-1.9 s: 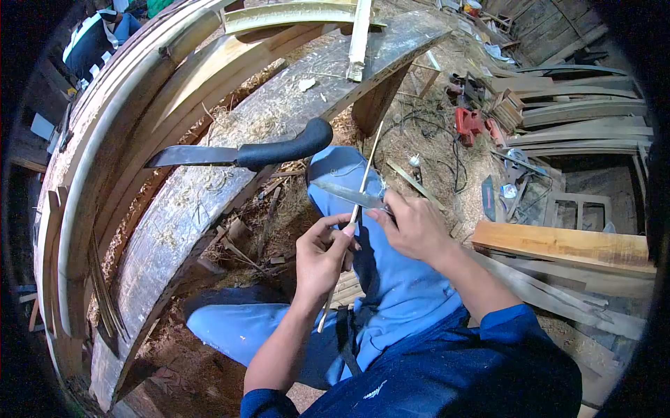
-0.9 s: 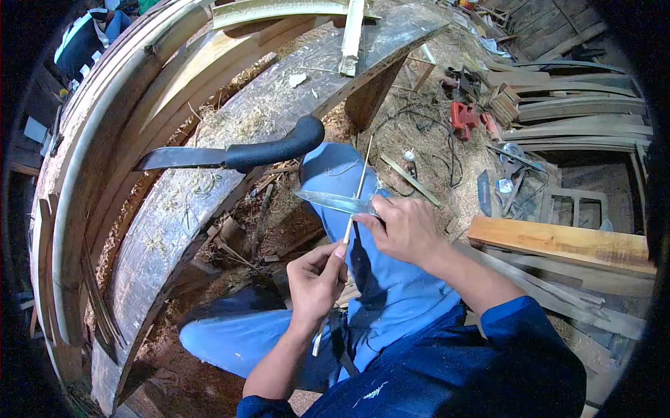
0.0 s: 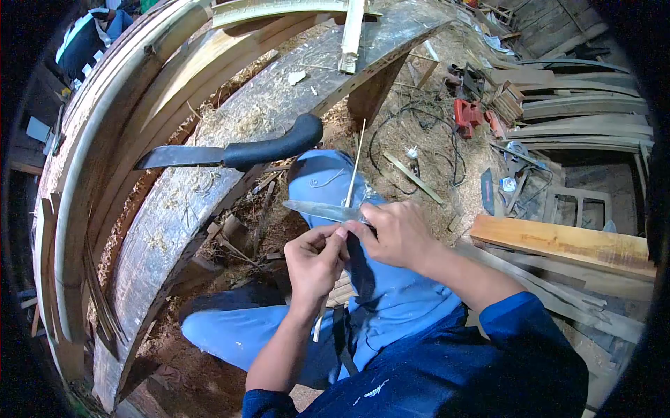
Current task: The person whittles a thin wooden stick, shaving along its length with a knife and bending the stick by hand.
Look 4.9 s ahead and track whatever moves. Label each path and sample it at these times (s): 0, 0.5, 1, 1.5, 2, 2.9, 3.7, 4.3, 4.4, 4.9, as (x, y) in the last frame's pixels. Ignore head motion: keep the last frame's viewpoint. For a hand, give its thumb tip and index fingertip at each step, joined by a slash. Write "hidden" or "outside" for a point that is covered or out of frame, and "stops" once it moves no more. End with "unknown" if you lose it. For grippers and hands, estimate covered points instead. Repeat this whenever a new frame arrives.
thin wooden stick: (344, 226) (339, 248) (344, 238) (337, 232) (338, 248) (340, 250) (336, 223) (338, 259) (342, 261) (344, 229)
small whittling knife: (352, 215) (363, 196) (368, 202) (374, 193) (378, 191) (377, 190) (356, 218) (382, 185) (386, 180) (366, 217)
left hand: (344, 230)/(348, 231) (337, 256)/(341, 252) (340, 246)/(345, 245) (334, 237)/(340, 237) (334, 262)/(341, 259) (334, 259)/(345, 261) (332, 226)/(343, 232) (335, 270)/(339, 270) (337, 275)/(340, 272) (341, 236)/(345, 248)
right hand: (349, 226)/(373, 224) (361, 206)/(382, 206) (365, 210)/(387, 212) (369, 203)/(389, 207) (378, 199)/(397, 205) (375, 200)/(397, 204) (355, 231)/(377, 224) (379, 196)/(400, 200) (383, 190)/(401, 197) (364, 227)/(388, 228)

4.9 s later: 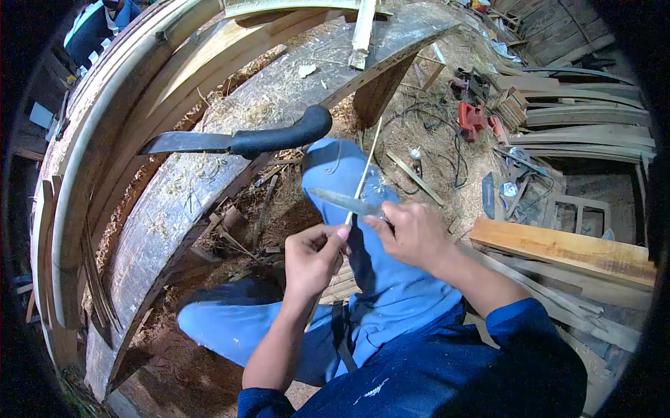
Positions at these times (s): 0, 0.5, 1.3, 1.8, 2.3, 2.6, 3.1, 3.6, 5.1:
thin wooden stick: (349, 220) (349, 223) (335, 244) (347, 213) (340, 212) (337, 220) (337, 246) (344, 226) (352, 221)
small whittling knife: (371, 210) (383, 200) (415, 177) (391, 178) (372, 206) (367, 211) (383, 191) (376, 197) (372, 210)
left hand: (345, 228)/(349, 240) (349, 229)/(352, 238) (323, 261)/(333, 261) (345, 222)/(350, 216) (342, 218)/(342, 202) (335, 228)/(337, 213) (332, 256)/(337, 242) (339, 230)/(344, 216) (359, 231)/(352, 213)
right hand: (369, 220)/(392, 222) (379, 209)/(401, 216) (408, 183)/(417, 198) (412, 198)/(397, 175) (389, 227)/(373, 204) (390, 230)/(369, 208) (398, 216)/(384, 191) (396, 220)/(378, 195) (391, 232)/(376, 207)

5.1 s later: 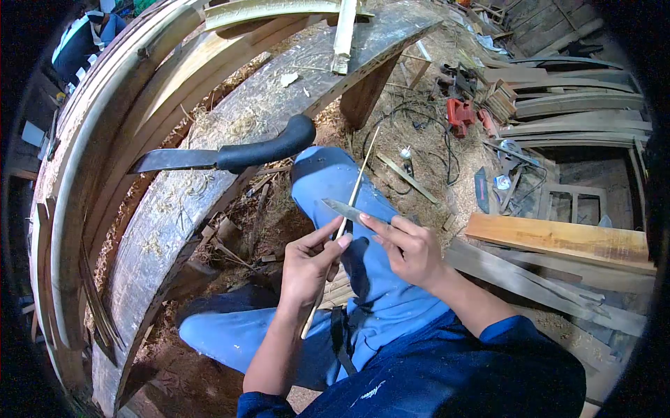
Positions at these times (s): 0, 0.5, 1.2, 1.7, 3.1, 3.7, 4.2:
thin wooden stick: (342, 229) (333, 257) (341, 236) (341, 223) (318, 263) (300, 258) (328, 239)
small whittling knife: (361, 217) (373, 193) (372, 202) (360, 222) (377, 193) (398, 187) (369, 216)
left hand: (349, 239)/(342, 221) (334, 277)/(328, 256) (341, 249)/(341, 231) (339, 230)/(339, 220) (307, 282)/(311, 269) (284, 281)/(294, 268) (322, 250)/(327, 236)
right hand: (382, 238)/(365, 215) (388, 217)/(375, 191) (390, 225)/(376, 201) (380, 241)/(365, 220) (391, 217)/(381, 192) (403, 212)/(399, 186) (385, 238)/(373, 215)

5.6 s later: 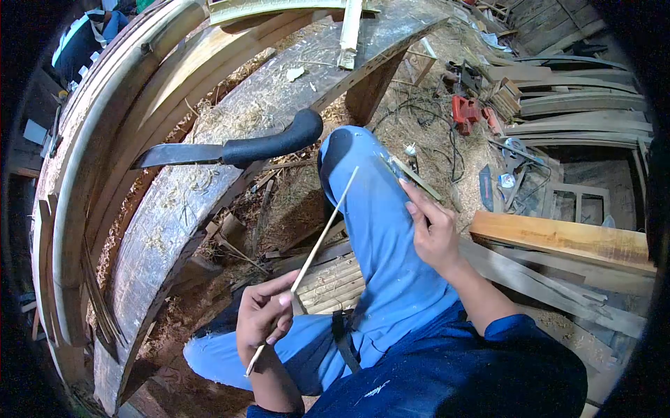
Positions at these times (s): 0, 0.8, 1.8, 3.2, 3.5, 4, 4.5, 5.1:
thin wooden stick: (304, 271) (311, 267) (317, 261) (324, 247) (326, 256) (334, 243) (333, 263) (344, 246)
small whittling knife: (401, 180) (380, 212) (383, 204) (364, 220) (375, 206) (373, 219) (391, 196) (387, 210)
left hand: (288, 295)/(298, 273) (295, 281)/(310, 268) (306, 271)/(318, 257) (328, 258)/(325, 243) (327, 268)/(327, 253) (336, 256)/(332, 241) (329, 280)/(330, 267) (340, 253)/(347, 243)
right hand: (410, 205)/(405, 180) (397, 233)/(384, 210) (396, 225)/(387, 202) (386, 242)/(366, 222) (400, 231)/(378, 208) (391, 243)/(373, 221) (406, 221)/(393, 197) (405, 230)/(393, 208)

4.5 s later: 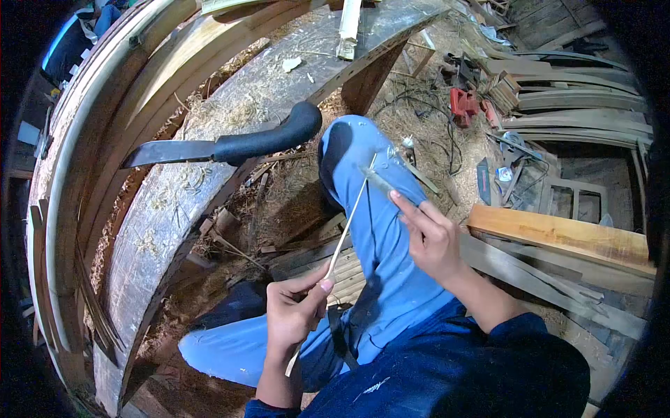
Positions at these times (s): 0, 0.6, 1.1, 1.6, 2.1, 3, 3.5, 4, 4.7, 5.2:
thin wooden stick: (333, 263) (344, 247) (346, 244) (317, 274) (345, 226) (335, 240) (319, 266) (304, 258) (343, 205) (344, 222)
small whittling knife: (393, 193) (389, 209) (384, 204) (401, 187) (377, 209) (374, 195) (378, 186) (403, 179) (371, 205) (382, 184)
left hand: (329, 282)/(329, 267) (340, 254)/(347, 243) (344, 246)/(352, 244) (307, 295)/(318, 286) (346, 239)/(346, 220) (329, 254)/(333, 234) (304, 292)/(310, 272) (290, 281)/(299, 260) (342, 216)/(341, 208) (339, 239)/(339, 232)
right hand: (408, 219)/(395, 195) (408, 230)/(396, 207) (400, 229)/(388, 205) (414, 213)/(406, 187) (393, 233)/(382, 208) (389, 217)/(375, 192) (398, 210)/(384, 186) (412, 202)/(407, 177) (393, 226)/(375, 202) (398, 209)/(387, 184)

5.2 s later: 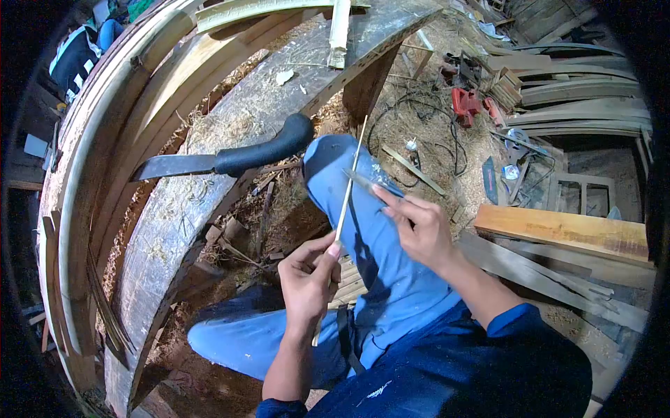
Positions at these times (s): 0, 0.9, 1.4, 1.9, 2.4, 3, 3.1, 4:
thin wooden stick: (340, 227) (330, 244) (329, 274) (332, 262) (328, 254) (329, 256) (328, 259) (335, 252)
small whittling knife: (376, 189) (367, 201) (392, 174) (410, 189) (395, 177) (378, 205) (379, 210) (374, 233)
left hand: (335, 244)/(336, 237) (322, 266)/(326, 255) (316, 294)/(321, 285) (320, 280)/(329, 272) (324, 274)/(327, 266) (321, 275)/(327, 270) (321, 276)/(327, 273) (330, 269)/(334, 268)
right hand: (393, 213)/(381, 188) (385, 222)/(369, 198) (404, 197)/(395, 174) (414, 201)/(409, 190) (405, 184)/(393, 162) (388, 213)/(375, 193) (388, 217)/(374, 199) (380, 227)/(369, 208)

